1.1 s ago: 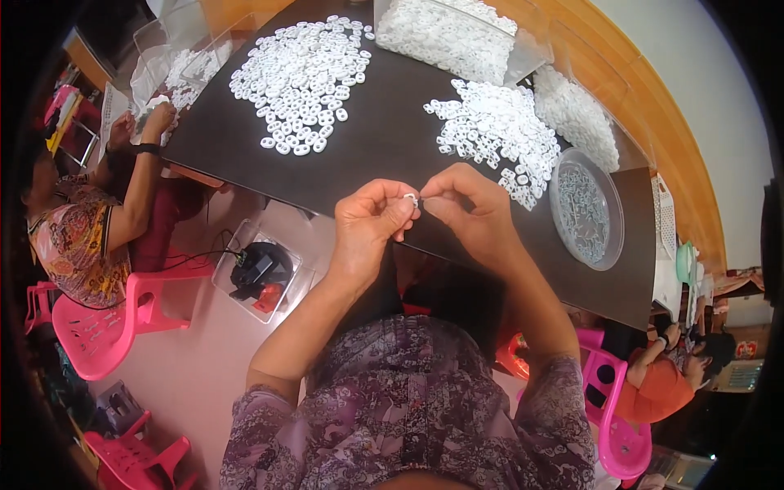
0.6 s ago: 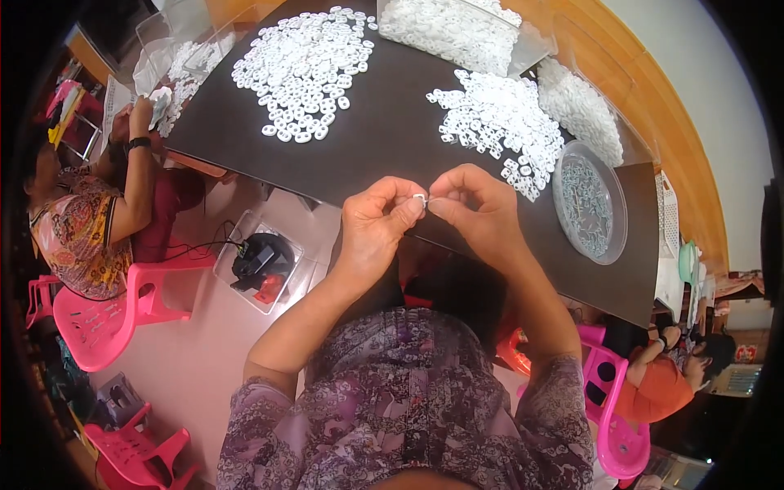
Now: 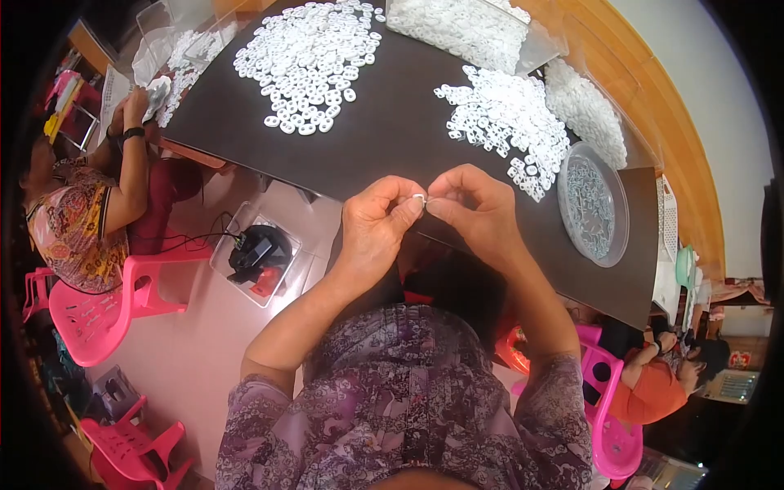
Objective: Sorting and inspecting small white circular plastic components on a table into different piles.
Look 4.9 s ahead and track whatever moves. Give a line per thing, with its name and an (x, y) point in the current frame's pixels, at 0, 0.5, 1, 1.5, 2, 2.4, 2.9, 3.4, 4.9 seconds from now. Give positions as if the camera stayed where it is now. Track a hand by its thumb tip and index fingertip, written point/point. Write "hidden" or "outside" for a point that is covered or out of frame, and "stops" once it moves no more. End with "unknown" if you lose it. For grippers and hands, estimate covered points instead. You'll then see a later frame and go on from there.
white oval plastic piece: (419, 197) (413, 197) (408, 198) (408, 198) (408, 192) (404, 182) (409, 182) (411, 165) (389, 173)
small metal pin: (428, 201) (422, 201) (417, 201) (417, 202) hidden hidden hidden (420, 163) (400, 169)
left hand: (422, 199)/(420, 200) (415, 198)/(411, 195) (410, 200)/(410, 200) (411, 200)/(408, 203) (408, 196)/(407, 196) (404, 184)/(409, 185) (408, 183)/(413, 180) (409, 165)/(414, 162) (386, 173)/(391, 167)
right hand: (434, 205)/(435, 193) (427, 203)/(429, 189) (424, 204)/(427, 189) (424, 204)/(426, 189) (419, 194)/(423, 179) (418, 187)/(416, 176) (421, 182)/(419, 178) (480, 132)/(476, 123) (428, 156)/(425, 141)

